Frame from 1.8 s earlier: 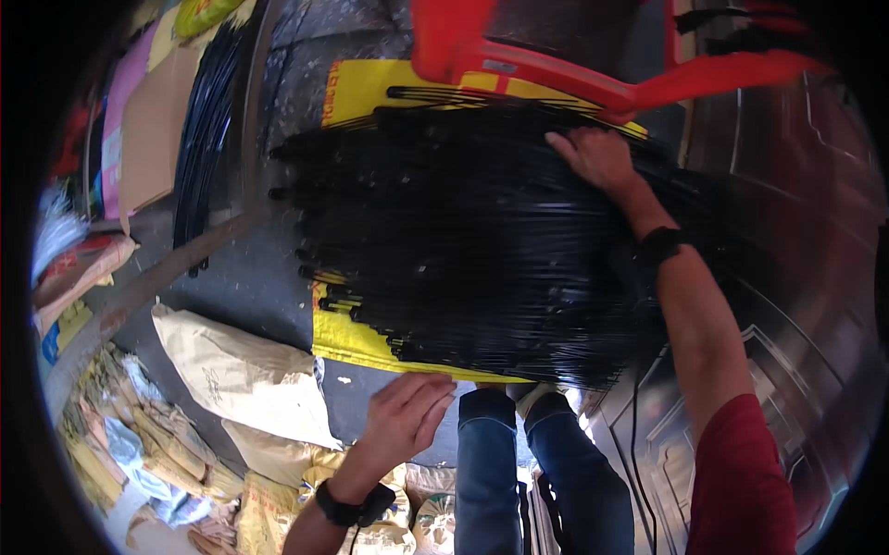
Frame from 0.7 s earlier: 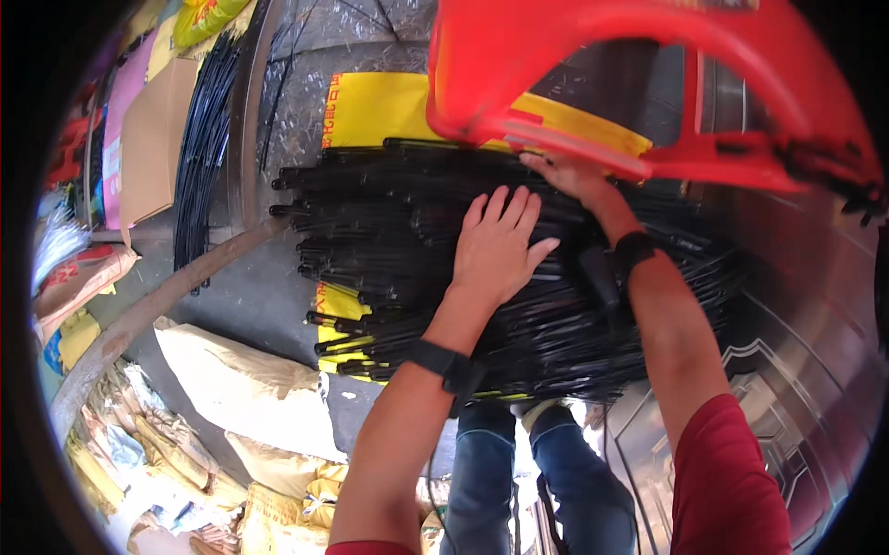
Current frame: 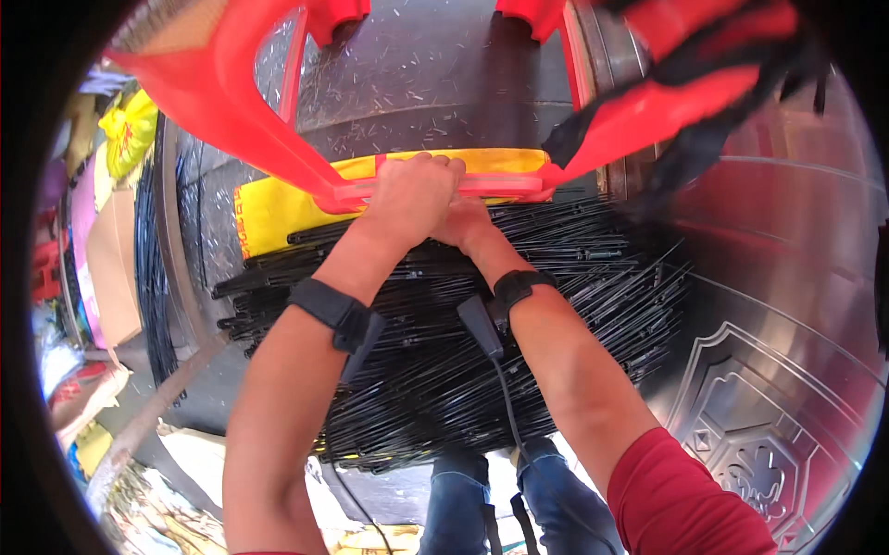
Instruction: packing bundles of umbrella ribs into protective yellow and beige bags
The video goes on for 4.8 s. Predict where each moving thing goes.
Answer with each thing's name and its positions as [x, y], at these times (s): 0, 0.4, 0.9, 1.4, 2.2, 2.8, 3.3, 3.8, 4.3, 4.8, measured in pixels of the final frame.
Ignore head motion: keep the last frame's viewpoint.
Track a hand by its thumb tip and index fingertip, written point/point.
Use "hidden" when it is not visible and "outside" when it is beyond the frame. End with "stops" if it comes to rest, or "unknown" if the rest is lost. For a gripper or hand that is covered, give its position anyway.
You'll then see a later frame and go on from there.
bundle of black umbrella ribs: [451, 326] [450, 320] [449, 397] stops
yellow woven bag: [299, 208] [299, 208] [299, 208] [354, 192] [391, 300] [394, 299] [389, 304] [346, 375] [350, 358] [320, 402]
red plastic stool: [444, 125] [440, 56] [419, 72] stops
left hand: [456, 186]/[449, 170] [433, 98]/[426, 78] [446, 260]/[419, 230] [466, 263]/[428, 230] [293, 286]/[289, 279] [230, 289]/[214, 301] [225, 301]/[234, 305] [298, 415]/[294, 433] [329, 438]/[323, 434] [323, 456]/[313, 450]
right hand: [416, 206]/[430, 194] [416, 204]/[434, 203] [425, 207]/[453, 154] [451, 176]/[460, 158] [479, 313]/[476, 308] [494, 322]/[489, 321] [502, 306]/[499, 302] [494, 301]/[489, 288] [292, 363]/[292, 342] [378, 350]/[388, 373]

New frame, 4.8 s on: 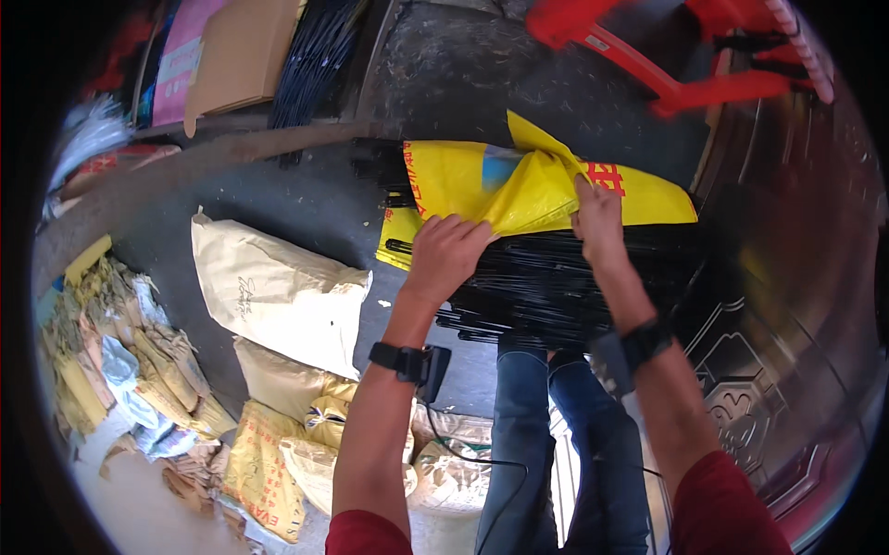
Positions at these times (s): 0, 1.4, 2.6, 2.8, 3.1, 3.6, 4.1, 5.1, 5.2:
bundle of black umbrella ribs: [535, 275] [535, 275] [535, 275] [535, 275] [535, 275] [535, 275] [528, 279] [590, 337] [583, 336]
yellow woven bag: [535, 187] [610, 255] [559, 217] [547, 227] [614, 175] [580, 205] [578, 216] [486, 261] [503, 253]
left hand: [487, 239]/[482, 231] [554, 395]/[566, 387] [514, 306]/[518, 301] [515, 302]/[518, 295] [522, 288]/[523, 281] [529, 317]/[527, 306] [519, 299]/[516, 292] [524, 302]/[538, 292] [526, 307]/[540, 297]
right hand: [574, 179]/[568, 199] [631, 484]/[630, 463] [624, 321]/[625, 309] [615, 315]/[615, 308] [619, 299]/[620, 281] [609, 298]/[609, 280] [588, 296]/[591, 278] [603, 300]/[600, 283] [611, 297]/[610, 283]

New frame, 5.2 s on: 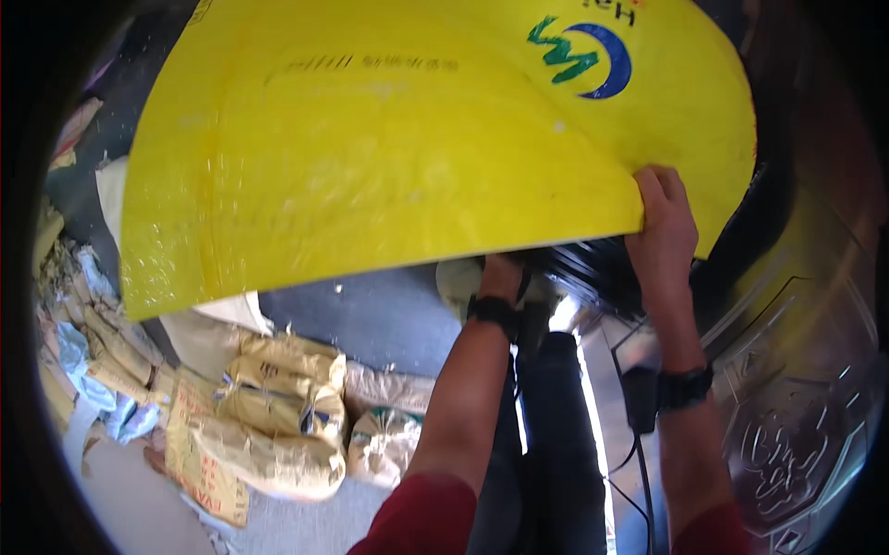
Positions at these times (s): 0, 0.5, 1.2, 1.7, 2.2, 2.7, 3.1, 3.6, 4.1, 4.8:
bundle of black umbrella ribs: [583, 271] [479, 382] [386, 538] [272, 440] [287, 400] [310, 370] [268, 344] [216, 377] [205, 350] [217, 339]
yellow woven bag: [444, 125] [475, 76] [388, 346] [383, 268] [394, 254] [369, 240] [364, 233] [321, 334] [304, 320] [313, 281]
left hand: [489, 222]/[512, 209] [471, 235]/[496, 211] [398, 432]/[428, 406] [435, 396]/[452, 391] [456, 406]/[468, 412] [446, 405]/[465, 405] [411, 375]/[452, 392] [383, 353]/[420, 363] [345, 324]/[352, 311] [379, 303]/[390, 282]
right hand: [637, 205]/[638, 175] [606, 264]/[620, 222] [459, 425]/[480, 402] [488, 331]/[503, 308] [520, 340]/[534, 323] [514, 353]/[536, 321] [513, 310]/[559, 289] [288, 321]/[257, 283] [267, 362]/[295, 366] [318, 337]/[315, 311]

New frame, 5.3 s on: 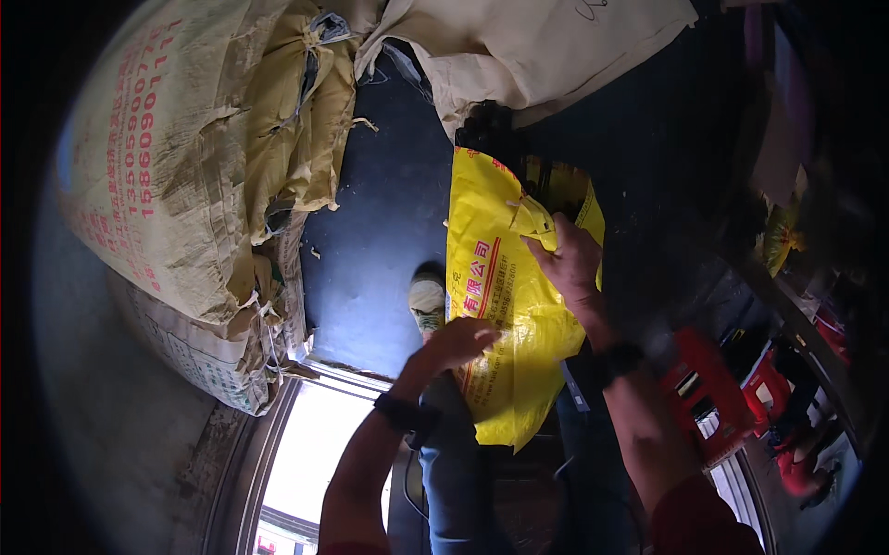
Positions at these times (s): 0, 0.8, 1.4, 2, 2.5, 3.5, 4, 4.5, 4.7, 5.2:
bundle of black umbrella ribs: [500, 139] [577, 221] [599, 239] [602, 299] hidden hidden hidden hidden hidden hidden
yellow woven bag: [514, 291] [519, 307] [572, 319] [577, 330] [559, 355] [507, 399] stops
beige sack with handwriting: [535, 49] [560, 88] [593, 72] [656, 186] [622, 181] [558, 238] [499, 236] [523, 239] [525, 229] [511, 252]
left hand: [493, 333]/[491, 339] [549, 50]/[552, 49] [592, 87]/[590, 82] [646, 273]/[650, 273] [593, 349]/[618, 341] [469, 233]/[462, 200] [431, 317]/[422, 309] [480, 327]/[490, 308] [497, 331]/[507, 318] [454, 388]/[463, 364]
right hand: [526, 240]/[549, 232] [580, 348]/[600, 336] [581, 375]/[607, 364] [575, 339]/[599, 325] [538, 299]/[551, 272] [579, 305]/[595, 282] [570, 329]/[573, 312] [592, 346]/[605, 317] [588, 347]/[590, 326] [551, 403]/[569, 377]

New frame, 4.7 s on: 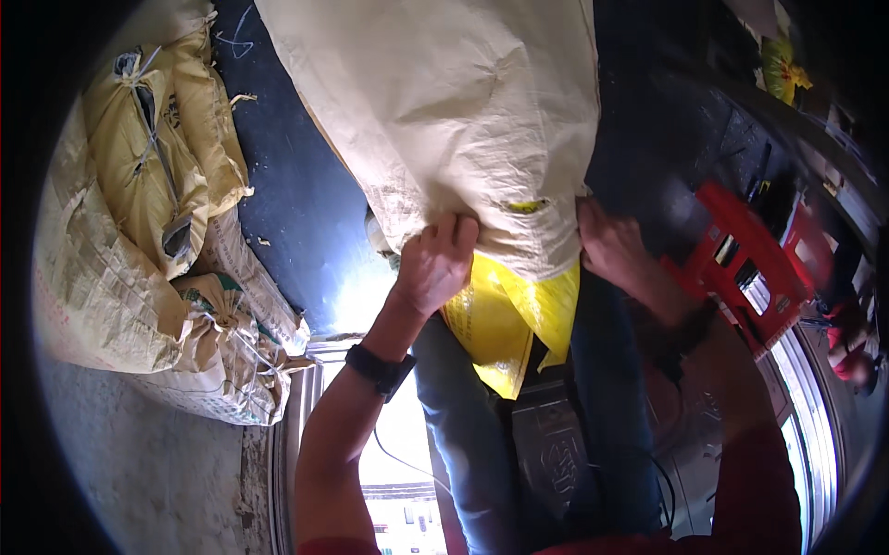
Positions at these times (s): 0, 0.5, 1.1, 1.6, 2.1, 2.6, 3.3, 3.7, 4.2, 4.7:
bundle of black umbrella ribs: hidden hidden hidden hidden hidden [512, 340] [482, 200] [406, 102] hidden hidden
yellow woven bag: [511, 316] [511, 316] [511, 316] [488, 342] [497, 334] [459, 328] [550, 109] outside hidden hidden
beige sack with handwriting: [451, 118] [452, 151] [454, 169] [454, 169] [474, 128] [429, 63] outside hidden hidden hidden
left hand: [457, 251]/[462, 231] [440, 332]/[441, 301] [520, 373]/[455, 370] [487, 383]/[481, 374] [505, 361]/[490, 356] [490, 368]/[479, 362] [438, 294]/[429, 300] [297, 212]/[293, 204] unknown
right hand: [585, 236]/[578, 209] [567, 314]/[579, 277] [519, 354]/[564, 331] [532, 347]/[557, 330] [547, 334]/[562, 323] [549, 348]/[557, 339] [582, 236]/[581, 205] [532, 5]/outside unknown

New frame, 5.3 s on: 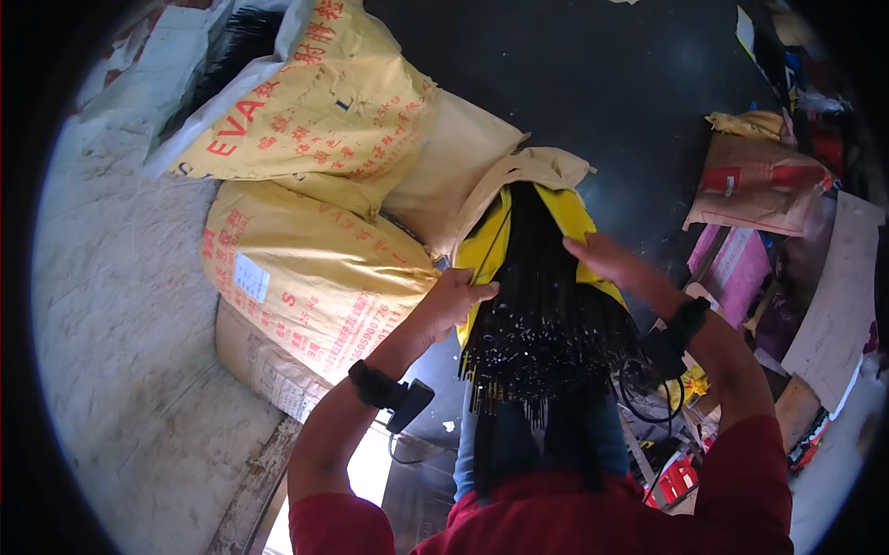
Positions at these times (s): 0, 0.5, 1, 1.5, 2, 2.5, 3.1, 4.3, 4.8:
bundle of black umbrella ribs: [542, 312] [529, 306] [541, 313] [583, 298] [581, 304] [535, 331] [567, 306] [582, 174] [575, 189]
yellow woven bag: [563, 222] [581, 249] [586, 248] [494, 293] [493, 290] [471, 313] [576, 220] [518, 134] [541, 142]
beige sack with handwriting: [521, 173] [538, 169] [528, 171] [526, 168] [526, 170] [542, 212] [608, 170] [625, 194] [613, 202]
left hand: [500, 285]/[487, 290] [421, 281]/[419, 286] [449, 294]/[442, 289] [482, 306]/[473, 303] [477, 341]/[470, 338] [449, 341]/[444, 336] [451, 238]/[450, 237] [481, 218]/[482, 230] [482, 250]/[475, 264]
right hand: [566, 237]/[580, 258] [615, 226]/[615, 226] [590, 205]/[590, 208] [597, 189]/[592, 188] [592, 196]/[594, 197] [607, 279]/[607, 281] [685, 276]/[679, 276] [645, 304]/[671, 278] [575, 329]/[557, 362]

